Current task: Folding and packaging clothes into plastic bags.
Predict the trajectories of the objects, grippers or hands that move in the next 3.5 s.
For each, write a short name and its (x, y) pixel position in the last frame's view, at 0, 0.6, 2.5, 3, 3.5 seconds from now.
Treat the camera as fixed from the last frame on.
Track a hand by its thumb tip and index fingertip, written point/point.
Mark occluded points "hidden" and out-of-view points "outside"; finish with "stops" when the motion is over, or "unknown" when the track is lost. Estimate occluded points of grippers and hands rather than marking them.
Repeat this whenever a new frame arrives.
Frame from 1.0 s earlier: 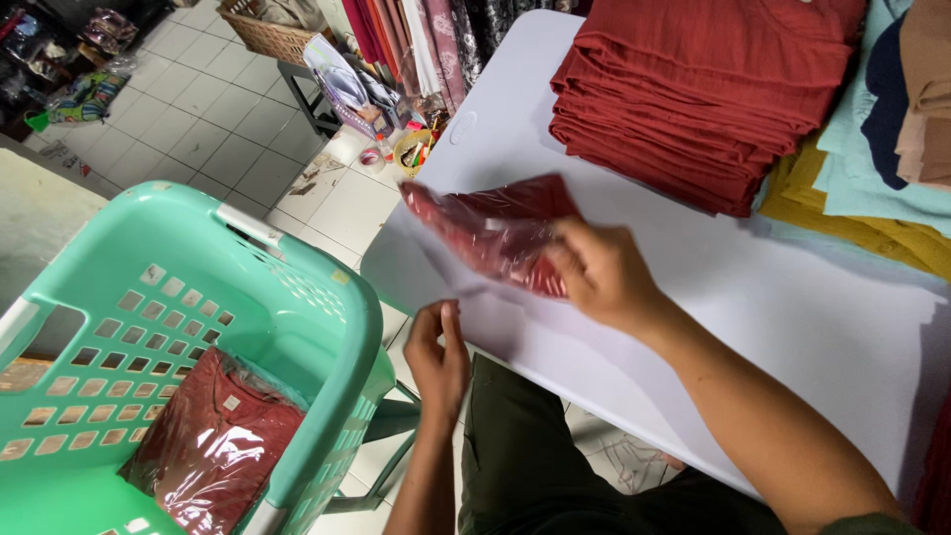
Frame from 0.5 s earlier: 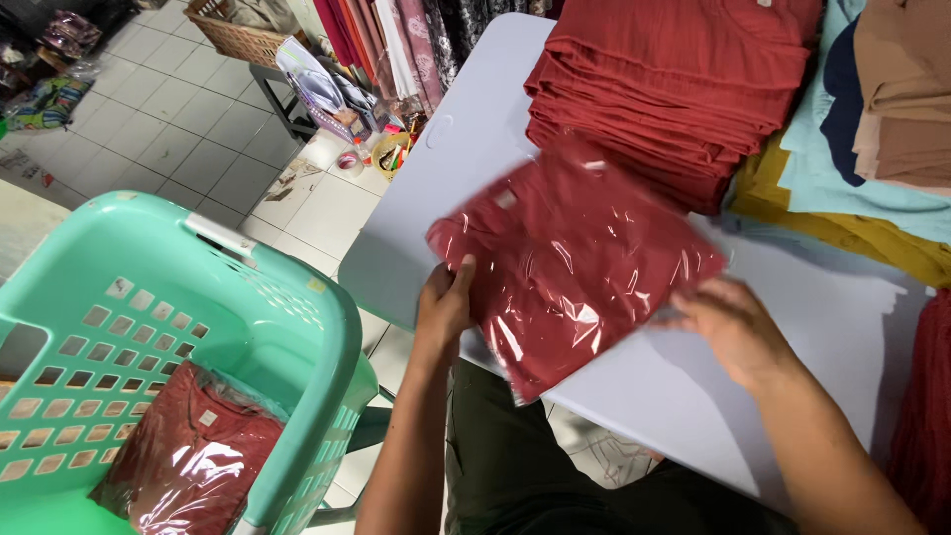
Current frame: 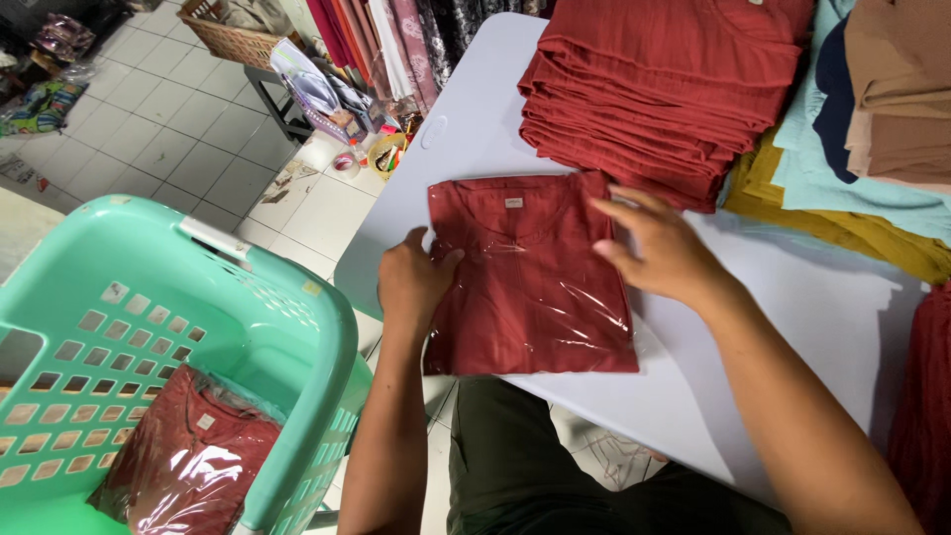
red shirt in clear plastic bag: (529, 275) (528, 292) (252, 286) (89, 437) (175, 468)
left hand: (458, 256)/(424, 234) (530, 352)/(476, 284) (42, 420)/(66, 404) (16, 504)/(12, 521) (147, 502)/(107, 509)
right hand: (601, 243)/(590, 200) (584, 263)/(602, 200) (250, 147)/(260, 155) (134, 382)/(150, 364) (212, 423)/(218, 384)

